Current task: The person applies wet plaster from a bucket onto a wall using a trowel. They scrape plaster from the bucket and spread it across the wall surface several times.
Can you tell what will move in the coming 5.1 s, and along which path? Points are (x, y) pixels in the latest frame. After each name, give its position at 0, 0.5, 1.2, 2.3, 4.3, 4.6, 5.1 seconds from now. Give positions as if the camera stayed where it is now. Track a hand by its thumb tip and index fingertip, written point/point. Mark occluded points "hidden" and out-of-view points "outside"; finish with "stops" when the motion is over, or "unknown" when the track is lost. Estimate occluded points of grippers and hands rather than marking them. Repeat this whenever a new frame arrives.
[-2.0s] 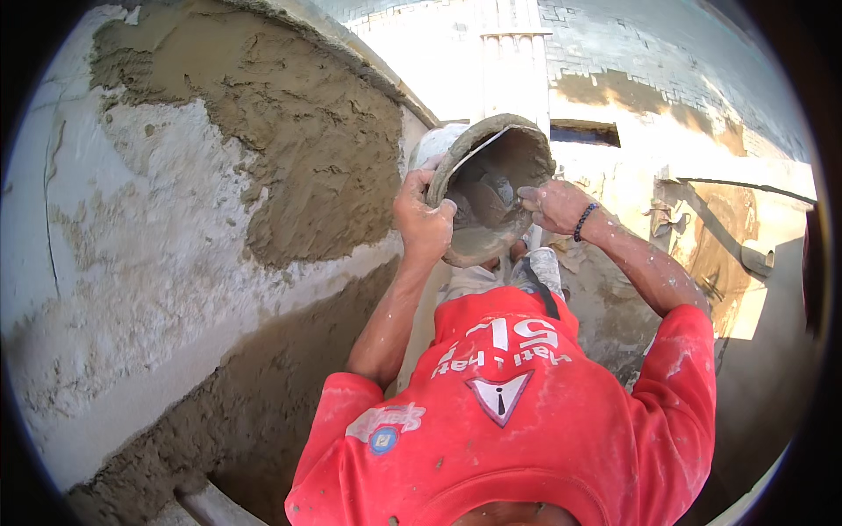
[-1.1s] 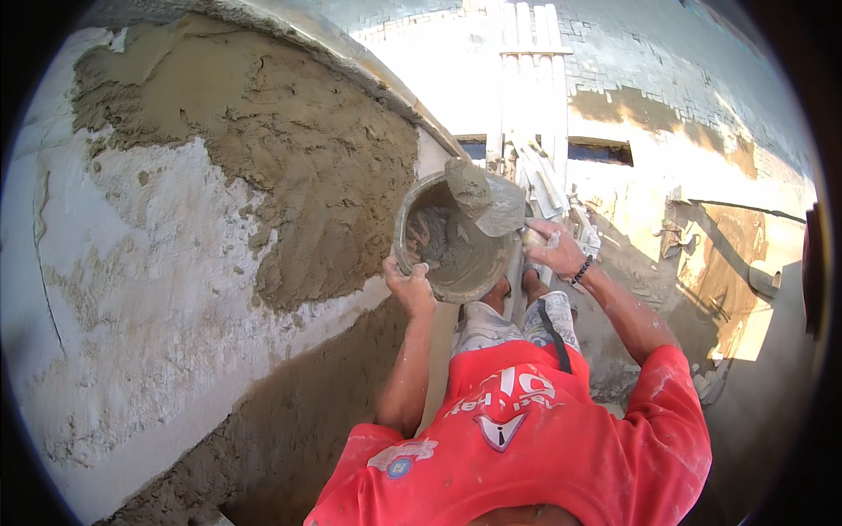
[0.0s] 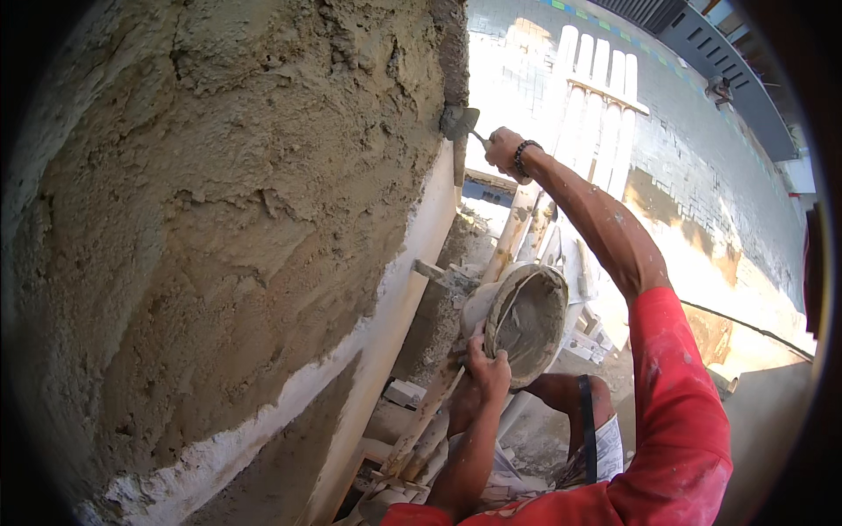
plaster-coated bucket with wire handle: (518, 323) (517, 323) (516, 315) (485, 322) (518, 317) (674, 347) (786, 386)
metal trowel with wooden handle: (471, 130) (465, 104) (434, 56) (449, 145) (639, 299) (696, 257) (678, 345)
left hand: (499, 353)/(487, 334) (505, 342)/(495, 322) (496, 329)/(483, 311) (467, 348)/(452, 333) (457, 362)/(435, 335) (578, 417)/(608, 362) unknown
right hand: (494, 155)/(496, 162) (489, 124)/(487, 125) (467, 50)/(460, 58) (445, 172)/(447, 163) (675, 330)/(669, 302) (728, 282)/(723, 263) (704, 377)/(695, 340)

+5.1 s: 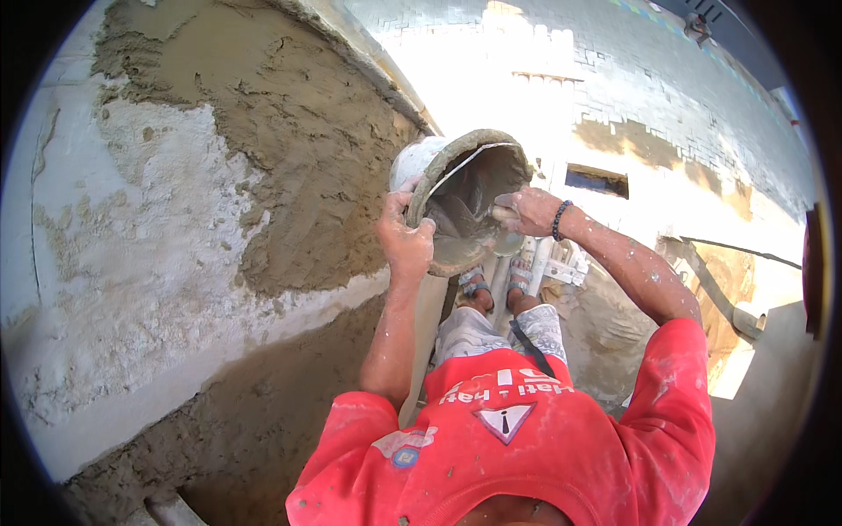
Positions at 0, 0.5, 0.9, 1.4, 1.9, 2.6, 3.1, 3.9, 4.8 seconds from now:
plaster-coated bucket with wire handle: (462, 197) (444, 193) (419, 216) (420, 300) (422, 313) (416, 315) (417, 311) (412, 330) (422, 311)
metal trowel with wooden handle: (483, 210) (462, 234) (472, 191) (445, 145) (402, 112) (365, 92) (338, 72) (415, 149) (362, 105)
left hand: (428, 222)/(422, 198) (405, 224)/(385, 205) (389, 246)/(372, 237) (398, 327)/(383, 320) (405, 341)/(389, 335) (401, 344)/(385, 337) (394, 337)/(380, 330) (387, 359)/(374, 354) (395, 339)/(377, 332)
right hand: (507, 222)/(505, 210) (496, 255)/(487, 241) (501, 219)/(492, 205) (462, 159)/(462, 160) (422, 118)/(432, 120) (378, 88)/(376, 87) (341, 59)/(345, 61) (419, 167)/(421, 164) (353, 122)/(359, 130)

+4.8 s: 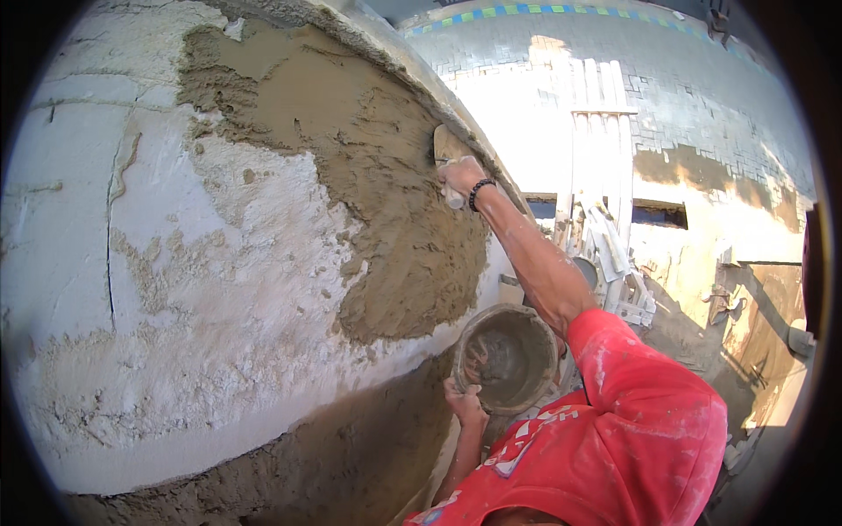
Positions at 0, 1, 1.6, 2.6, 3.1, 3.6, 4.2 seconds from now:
plaster-coated bucket with wire handle: (507, 359) (507, 326) (543, 311) (508, 341) (504, 395) (506, 374) (511, 353)
metal trowel with wooden handle: (449, 158) (490, 259) (586, 303) (558, 230) (488, 194) (472, 199) hidden
left hand: (479, 386)/(462, 380) (478, 356)/(458, 347) (511, 331)/(496, 311) (485, 367)/(467, 355) (488, 425)/(472, 418) (485, 404)/(469, 398) (486, 377)/(469, 365)
right hand: (441, 174)/(447, 182) (523, 308)/(519, 256) (627, 340)/(616, 303) (561, 260)/(561, 247) (477, 204)/(478, 207) (472, 217)/(469, 213) unknown

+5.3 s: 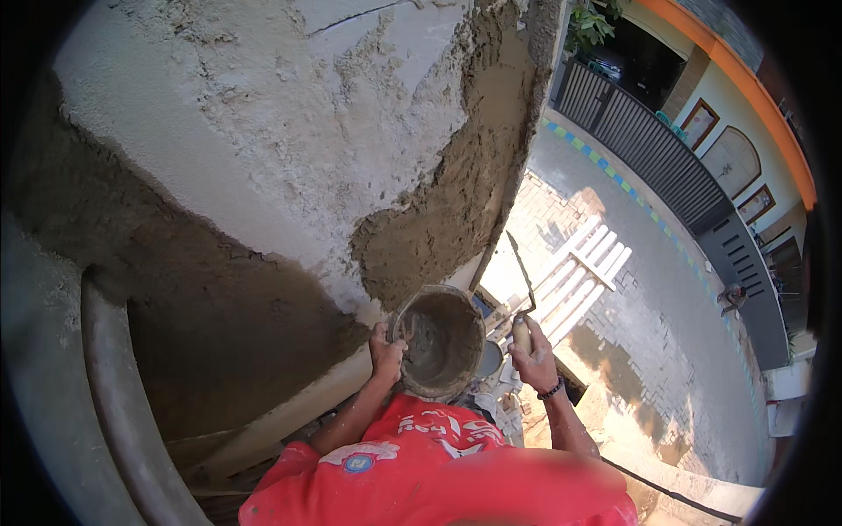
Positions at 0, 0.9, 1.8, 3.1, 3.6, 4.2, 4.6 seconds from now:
plaster-coated bucket with wire handle: (437, 342) (503, 317) (502, 340) (516, 323) (509, 311) (527, 303) (528, 318)
metal trowel with wooden handle: (529, 296) (520, 323) (522, 345) (543, 311) (561, 318) (574, 306) (551, 322)
left hand: (403, 345)/(397, 329) (462, 309)/(466, 286) (474, 326)/(482, 309) (489, 318)/(493, 298) (482, 314)/(485, 296) (492, 312)/(493, 293) (496, 323)/(505, 308)
right hand: (510, 348)/(521, 322) (537, 353)/(535, 342) (531, 370)/(534, 358) (540, 349)/(547, 332) (555, 354)/(561, 341) (568, 342)/(573, 327) (549, 345)/(553, 341)

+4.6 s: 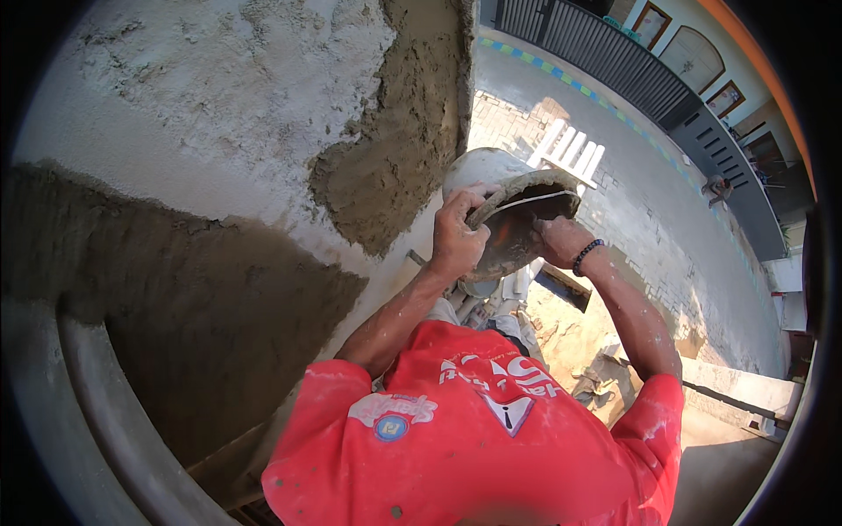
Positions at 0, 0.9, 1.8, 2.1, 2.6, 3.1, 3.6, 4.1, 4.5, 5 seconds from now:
plaster-coated bucket with wire handle: (510, 214) (501, 220) (420, 268) (390, 291) (376, 310) (439, 257) (491, 244) (500, 251) (509, 246) (522, 244)
metal trowel with wooden handle: (537, 217) (484, 252) (579, 225) (562, 215) (383, 179) (480, 284) (477, 266) (501, 275) (501, 274) (507, 278)
left hand: (479, 228)/(484, 209) (466, 228)/(459, 210) (389, 280)/(378, 266) (362, 308)/(349, 297) (354, 318)/(340, 306) (399, 270)/(388, 251) (445, 241)/(447, 215) (459, 246)/(465, 222) (470, 247)/(476, 224) (485, 251)/(490, 232)
right hand: (541, 241)/(544, 237) (497, 268)/(487, 270) (563, 254)/(564, 230) (515, 220)/(545, 211) (365, 236)/(381, 201) (481, 317)/(480, 294) (494, 305)/(495, 289) (517, 316)/(513, 293) (514, 317)/(513, 297) (506, 314)/(511, 293)

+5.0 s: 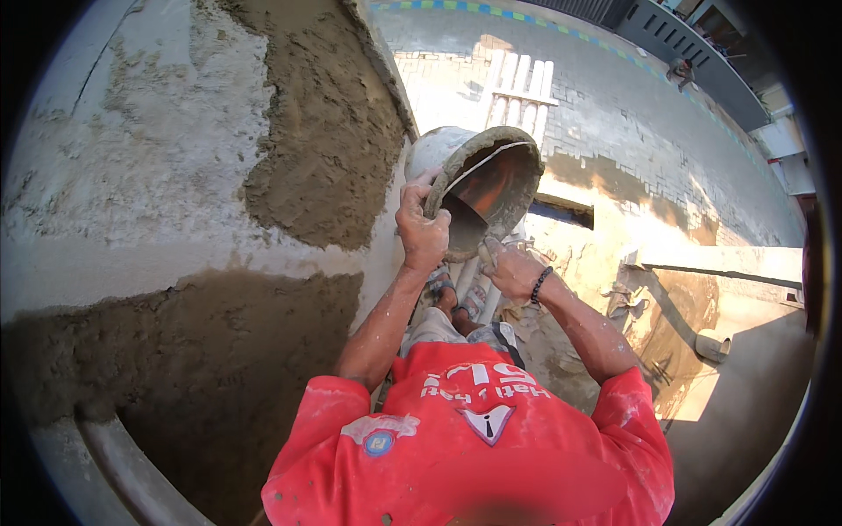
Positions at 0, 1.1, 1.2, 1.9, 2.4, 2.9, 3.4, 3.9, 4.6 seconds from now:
plaster-coated bucket with wire handle: (475, 189) (458, 156) (459, 155) (442, 172) (402, 198) (386, 265) (377, 261) (409, 215) (410, 199)
metal trowel with wooden handle: (479, 229) (539, 176) (534, 177) (453, 227) (464, 218) (574, 133) (406, 146) (481, 208) (424, 228)
left hand: (439, 212)/(434, 190) (417, 199)/(410, 188) (418, 199)/(412, 188) (400, 186)/(387, 164) (365, 208)/(352, 204) (357, 277)/(344, 273) (349, 278)/(340, 279) (379, 216)/(371, 218) (371, 193)/(356, 200)
right hand: (490, 268)/(489, 243) (544, 216)/(546, 193) (538, 212)/(538, 193) (487, 233)/(465, 243) (510, 237)/(477, 232) (504, 146)/(543, 121) (396, 199)/(407, 169) (502, 247)/(499, 226) (444, 241)/(432, 233)

